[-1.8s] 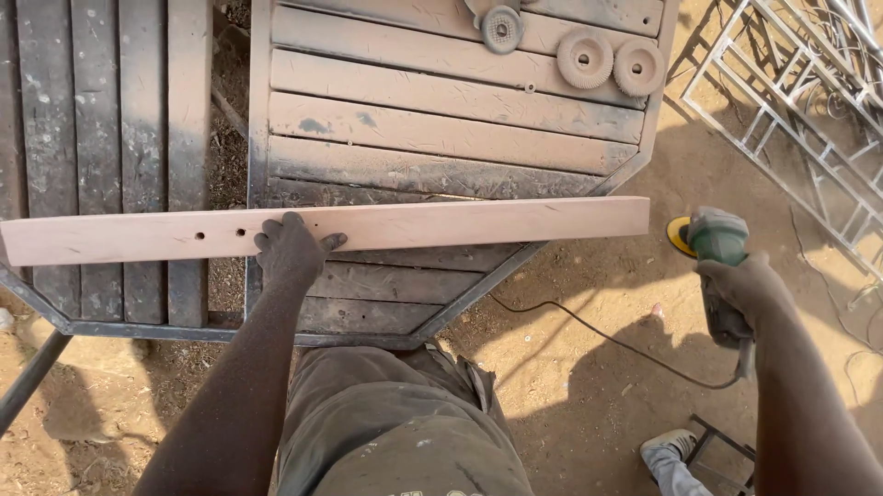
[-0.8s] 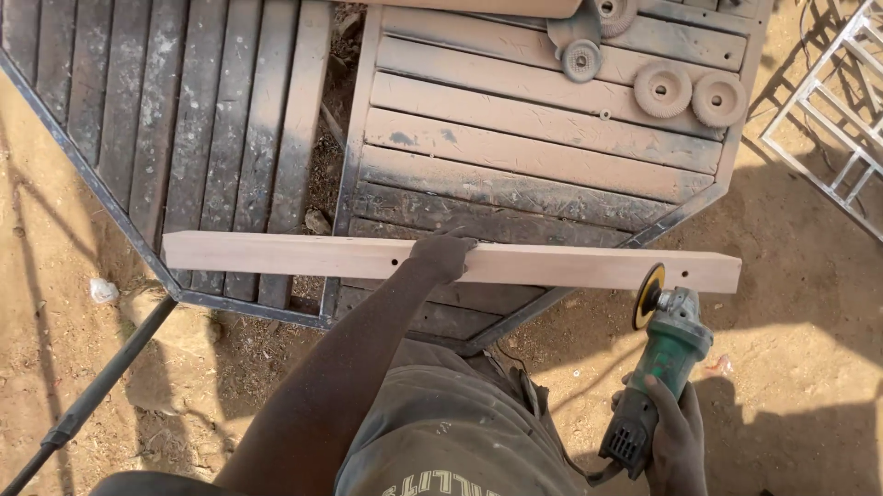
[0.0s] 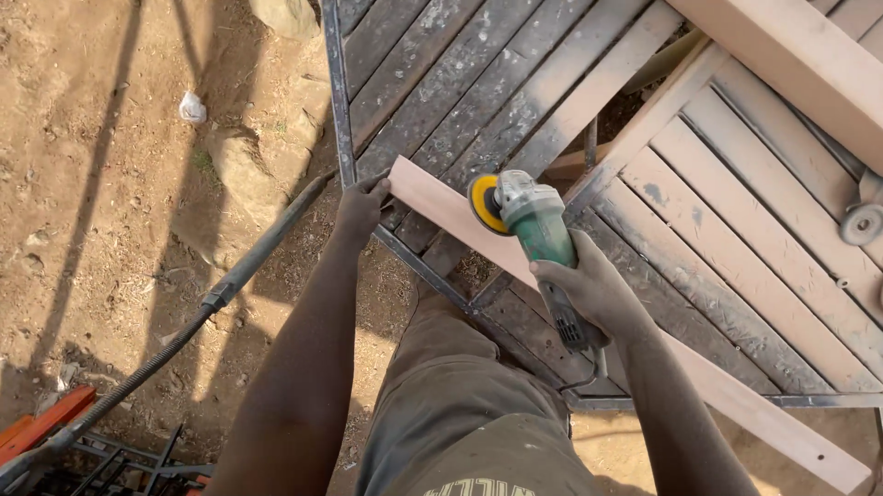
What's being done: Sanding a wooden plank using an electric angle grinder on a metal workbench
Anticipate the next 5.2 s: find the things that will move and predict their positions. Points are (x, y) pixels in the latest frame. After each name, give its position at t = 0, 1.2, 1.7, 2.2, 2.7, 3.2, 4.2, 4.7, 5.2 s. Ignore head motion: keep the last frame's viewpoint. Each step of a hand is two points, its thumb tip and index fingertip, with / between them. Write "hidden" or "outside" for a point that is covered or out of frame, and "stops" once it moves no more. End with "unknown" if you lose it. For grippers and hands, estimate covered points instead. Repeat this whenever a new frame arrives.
long pale wooden plank with drilled holes: (607, 314) (610, 313) (627, 323) (639, 330) (619, 261) (721, 351) (748, 372) (753, 358) (739, 349)
green angle grinder with yellow sanding disc: (545, 248) (751, 402) outside outside outside outside (648, 487) (657, 486) (667, 484)
left hand: (388, 179)/(390, 172) (461, 204)/(434, 176) (604, 314)/(602, 279) (625, 344)/(663, 317) (617, 301)/(645, 257) (822, 417)/(771, 392) (780, 435)/(763, 426) (821, 472)/(782, 426) (801, 454)/(762, 422)
right hand: (519, 267)/(549, 245) (729, 410)/(754, 405) outside outside outside outside (653, 485)/(633, 474) unknown

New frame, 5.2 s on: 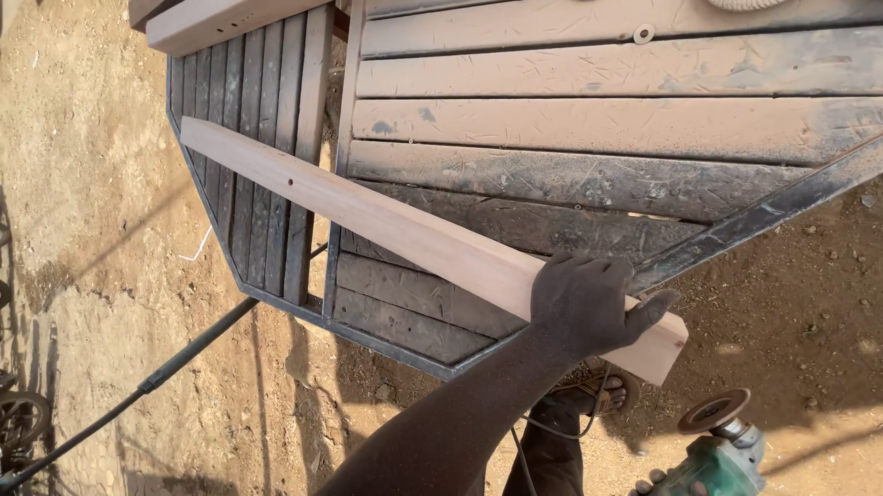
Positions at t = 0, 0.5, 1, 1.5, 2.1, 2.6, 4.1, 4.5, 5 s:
long pale wooden plank with drilled holes: (366, 211) (440, 254) (456, 272) (468, 276) (470, 275) (473, 275) (480, 281) stops
green angle grinder with yellow sanding disc: (673, 466) (672, 455) (673, 446) (674, 422) (682, 425) (690, 420) (664, 430) (668, 419) (673, 431)
left hand: (662, 300)/(621, 284) (638, 278)/(603, 292) (634, 275)/(611, 292) (640, 281)/(615, 297) stops

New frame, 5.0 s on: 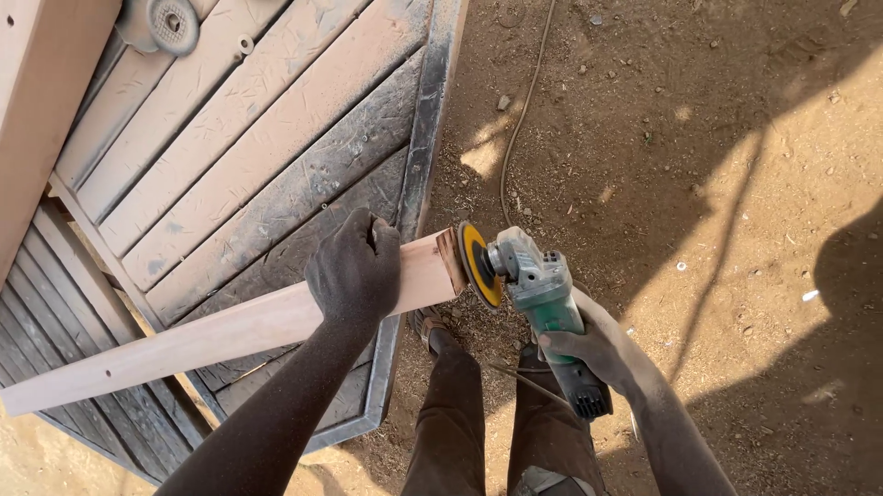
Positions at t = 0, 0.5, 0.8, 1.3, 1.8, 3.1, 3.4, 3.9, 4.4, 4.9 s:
long pale wooden plank with drilled holes: (218, 338) (218, 339) (214, 333) (220, 334) (200, 340) (205, 335) (205, 339) (205, 347) (175, 365) (159, 382)
green angle grinder with yellow sanding disc: (549, 311) (531, 293) (538, 307) (531, 287) (537, 295) (541, 279) (546, 323) (515, 345) (502, 382) (581, 371)
left hand: (377, 226)/(373, 247) (376, 225)/(374, 246) (376, 224)/(376, 244) (376, 225)/(375, 245) (376, 225)/(373, 245) (378, 229)/(378, 245) (376, 230)/(373, 247) (380, 215)/(373, 247) (371, 219)/(374, 247) (338, 239)/(349, 264)
right hand: (537, 341)/(539, 304) (513, 324)/(521, 289) (522, 336)/(533, 294) (515, 323)/(527, 288) (521, 334)/(531, 296) (530, 313)/(531, 285) (531, 340)/(532, 323) (498, 352)/(497, 338) (478, 392)/(492, 372) (550, 406)/(571, 358)

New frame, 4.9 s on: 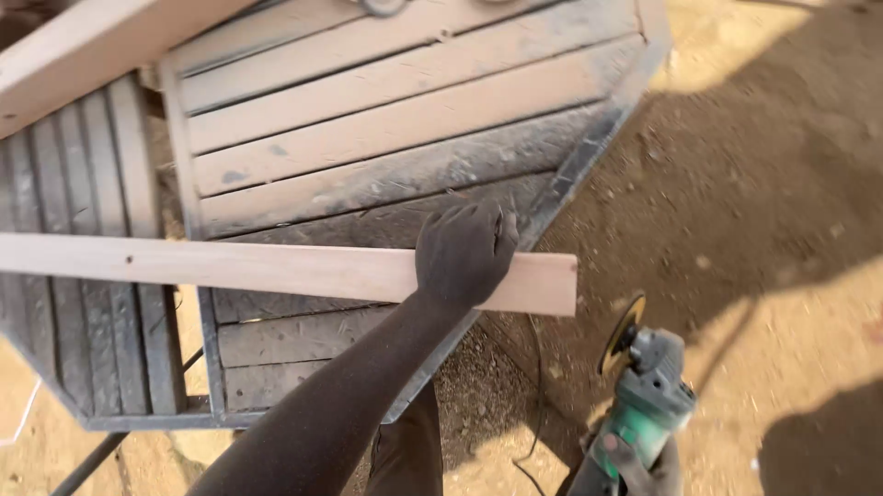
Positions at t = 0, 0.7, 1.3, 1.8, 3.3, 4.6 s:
long pale wooden plank with drilled holes: (262, 267) (344, 285) (360, 286) (363, 287) (377, 288) (385, 294)
green angle grinder with yellow sanding disc: (639, 416) (659, 310) (660, 278) (661, 265) (655, 287) (658, 267)
left hand: (494, 214)/(482, 240) (432, 236)/(428, 252) stops
right hand: (602, 439)/(625, 404) (646, 352)/(660, 301) (652, 316)/(671, 280) (657, 314)/(669, 270) (680, 337)/(715, 294) (663, 320)/(685, 276)

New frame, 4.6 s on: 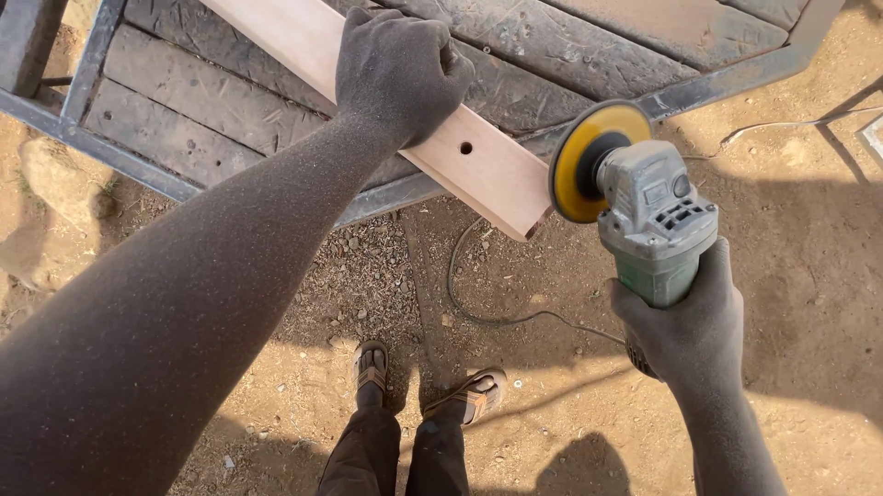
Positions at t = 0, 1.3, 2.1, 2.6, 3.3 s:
long pale wooden plank with drilled holes: (352, 80) (330, 55) (391, 16) (422, 46) (436, 61)
green angle grinder with yellow sanding disc: (651, 231) (598, 348) (551, 377) (651, 278) (666, 204)
left hand: (453, 57)/(438, 73) (449, 37)/(422, 71) (568, 45)/(510, 61) outside/(456, 3) outside
right hand: (617, 285)/(668, 257) (568, 366)/(591, 348) (514, 389)/(538, 378) (608, 314)/(646, 274) (630, 258)/(685, 234)

